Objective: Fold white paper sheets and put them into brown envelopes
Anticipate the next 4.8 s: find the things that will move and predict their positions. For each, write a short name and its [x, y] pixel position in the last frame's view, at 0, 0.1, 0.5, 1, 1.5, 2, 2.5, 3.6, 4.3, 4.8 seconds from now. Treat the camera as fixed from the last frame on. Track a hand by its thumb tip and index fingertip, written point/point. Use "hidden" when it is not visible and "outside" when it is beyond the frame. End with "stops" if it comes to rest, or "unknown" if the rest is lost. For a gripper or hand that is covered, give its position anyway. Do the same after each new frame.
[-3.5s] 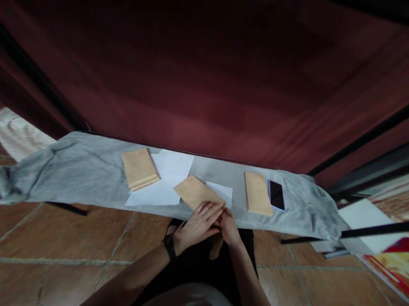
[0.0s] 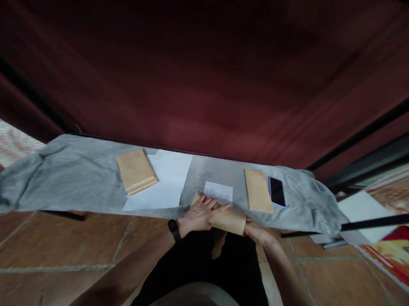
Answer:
brown envelope: [219, 216] [217, 214] [193, 213] [191, 211] [190, 211] [193, 211] [200, 214] [209, 215] [210, 213] [214, 210]
folded white paper: [219, 193] [219, 193] [220, 194] [227, 198] [236, 202] [238, 211] [231, 212] [236, 209] [238, 209] hidden
left hand: [210, 224]/[228, 206] [209, 223]/[227, 204] [188, 222]/[195, 199] [189, 220]/[192, 197] [189, 221]/[193, 197] [190, 221]/[193, 197] [201, 226]/[207, 200] [209, 228]/[220, 203] [211, 226]/[222, 203] [215, 223]/[223, 201]

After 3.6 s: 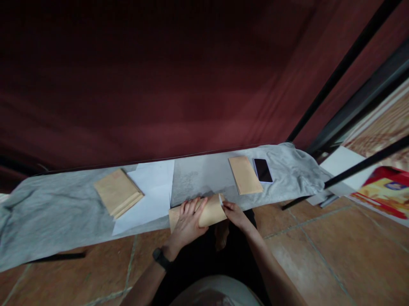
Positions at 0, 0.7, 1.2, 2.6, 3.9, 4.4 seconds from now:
brown envelope: [198, 213] [199, 212] [202, 207] [201, 182] stops
left hand: [203, 225]/[206, 199] [204, 223]/[208, 199] [206, 220]/[208, 196] [195, 194]/[192, 182] [210, 188]/[212, 179] [208, 205]/[213, 196]
right hand: [220, 208]/[219, 214] [222, 205]/[223, 209] [225, 202]/[225, 203] [219, 195]/[216, 193] [216, 198]/[213, 194] [217, 198]/[214, 195]

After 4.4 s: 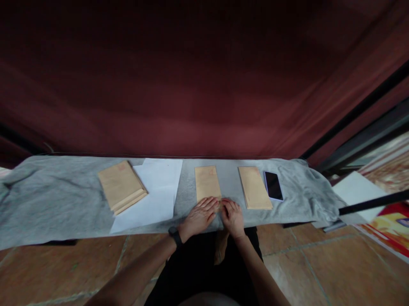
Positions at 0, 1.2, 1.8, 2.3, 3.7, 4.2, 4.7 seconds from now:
left hand: [214, 215]/[220, 205] [209, 210]/[214, 207] [208, 209]/[213, 208] [208, 209]/[212, 207] [210, 229]/[203, 209] [212, 224]/[211, 207] [217, 198]/[217, 187]
right hand: [224, 208]/[221, 204] [208, 180]/[211, 171] [209, 192]/[205, 183] [217, 211]/[213, 199] [219, 221]/[218, 208] stops

